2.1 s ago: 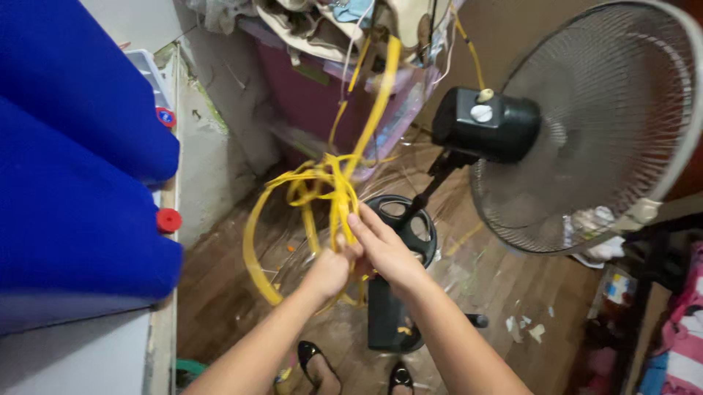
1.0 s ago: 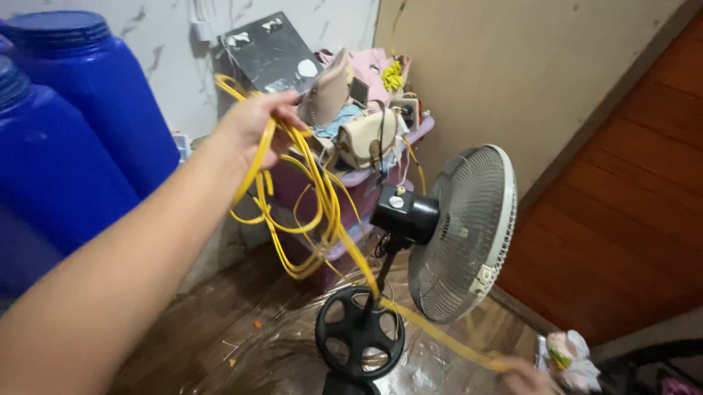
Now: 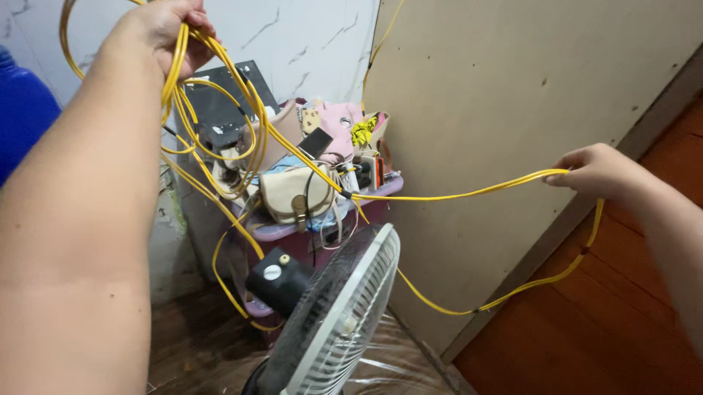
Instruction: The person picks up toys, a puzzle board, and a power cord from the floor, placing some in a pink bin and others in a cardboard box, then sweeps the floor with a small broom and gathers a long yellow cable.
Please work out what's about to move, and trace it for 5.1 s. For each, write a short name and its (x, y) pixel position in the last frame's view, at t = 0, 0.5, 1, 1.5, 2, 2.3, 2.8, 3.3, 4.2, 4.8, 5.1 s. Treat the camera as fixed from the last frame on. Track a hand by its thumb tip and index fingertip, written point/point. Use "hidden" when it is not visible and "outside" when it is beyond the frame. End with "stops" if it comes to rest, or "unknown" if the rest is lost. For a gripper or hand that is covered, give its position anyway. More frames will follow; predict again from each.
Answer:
long yellow cable: (231, 99) (298, 66) (373, 49) (381, 80) (384, 69) (367, 49) (352, 55) (362, 53) (357, 57) (375, 53) (366, 64)
left hand: outside/(194, 12) outside (401, 58)/(393, 68) (410, 72)/(406, 76) (391, 60)/(385, 64) (351, 70)/(338, 88) (290, 210)/(279, 213) (247, 151)/(237, 155) (250, 143)/(240, 145) outside (347, 39)/(336, 40)
right hand: (544, 183)/(554, 175) (509, 148)/(516, 161) (430, 61)/(425, 61) (377, 36)/(368, 46) (379, 29)/(368, 41) (361, 26)/(365, 32) (355, 17)/(358, 22) (363, 12)/(366, 16) (360, 20)/(364, 25) (366, 32)/(367, 31) (357, 57)/(356, 57)

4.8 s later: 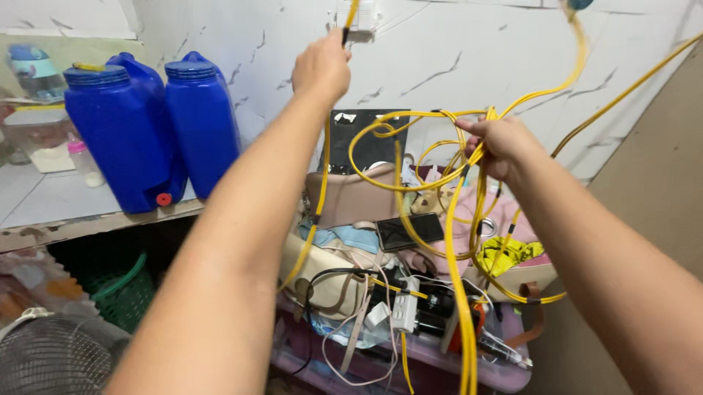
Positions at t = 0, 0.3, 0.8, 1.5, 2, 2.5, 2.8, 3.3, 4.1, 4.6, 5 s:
long yellow cable: (467, 159) (442, 171) (432, 176) (430, 158) (440, 152) (465, 148) (472, 174) (442, 205) (422, 200) (409, 187) (416, 187)
left hand: (349, 57)/(345, 50) (410, 128)/(399, 125) (431, 189)/(407, 162) (320, 296)/(308, 284) (278, 323)/(297, 306) (250, 219)/(247, 219) (313, 154)/(310, 154) (405, 155)/(400, 141) (413, 154)/(407, 151) (424, 383)/outside outside/(409, 390)
right hand: (464, 123)/(470, 123) (426, 157)/(432, 156) (420, 160)/(411, 162) (443, 107)/(441, 121) (462, 101)/(460, 111) (482, 104)/(482, 111) (470, 134)/(476, 135) (429, 171)/(428, 184) (415, 186)/(412, 186) (414, 181)/(415, 178) (425, 175)/(427, 162)

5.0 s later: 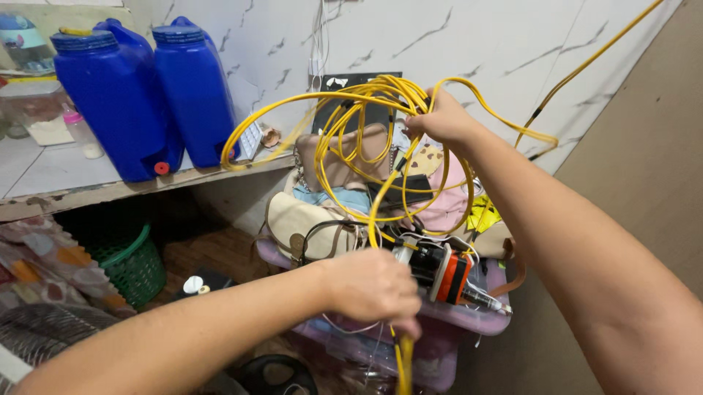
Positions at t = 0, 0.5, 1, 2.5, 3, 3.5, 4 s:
long yellow cable: (395, 132) (414, 127) (388, 122) (465, 57) (484, 90) (458, 96) (463, 117)
left hand: (404, 340)/(388, 309) (382, 80)/(369, 88) (319, 103)/(319, 110) (410, 45)/(407, 40) (449, 62)/(451, 59) (435, 77)/(432, 74) (443, 102)/(439, 69)
right hand: (408, 123)/(410, 111) (411, 131)/(412, 113) (422, 94)/(409, 107) (474, 53)/(478, 57) (500, 77)/(515, 82) (468, 77)/(487, 74) (483, 94)/(476, 90)

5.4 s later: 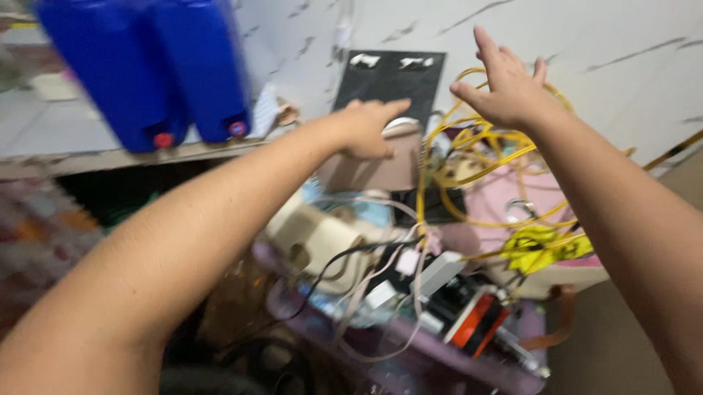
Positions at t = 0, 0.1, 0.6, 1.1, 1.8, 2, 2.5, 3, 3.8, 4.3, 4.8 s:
small broom with red handle: hidden hidden hidden (15, 279) (15, 279) (15, 279) (15, 279) (15, 279) (135, 306) (172, 266) (176, 263)
left hand: (391, 157)/(406, 101) (369, 152)/(384, 89) (94, 184)/(81, 107) outside outside outside outside outside (103, 328)/(104, 314) (126, 293)/(135, 278) (135, 284)/(145, 272)
right hand: (453, 96)/(473, 41) (415, 97)/(432, 32) (98, 171)/outside outside outside outside outside outside (143, 313)/(160, 296) (177, 298)/(194, 282) (190, 297)/(209, 283)

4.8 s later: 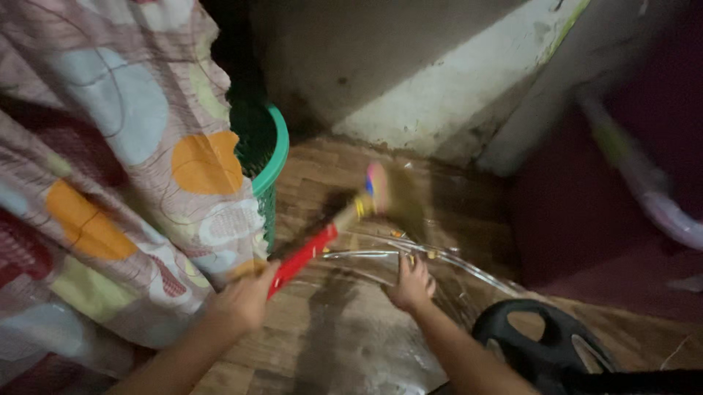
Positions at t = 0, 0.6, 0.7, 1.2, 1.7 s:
small broom with red handle: (335, 228) (328, 215) (327, 219) (337, 218) (375, 199)
left hand: (269, 297)/(274, 265) (304, 280)/(302, 238) (284, 282)/(289, 234) (297, 280)/(303, 240) (313, 255)/(336, 222)
right hand: (379, 289)/(402, 252) (369, 276)/(397, 245) (369, 276)/(398, 245) (379, 268)/(417, 240) (392, 278)/(424, 252)

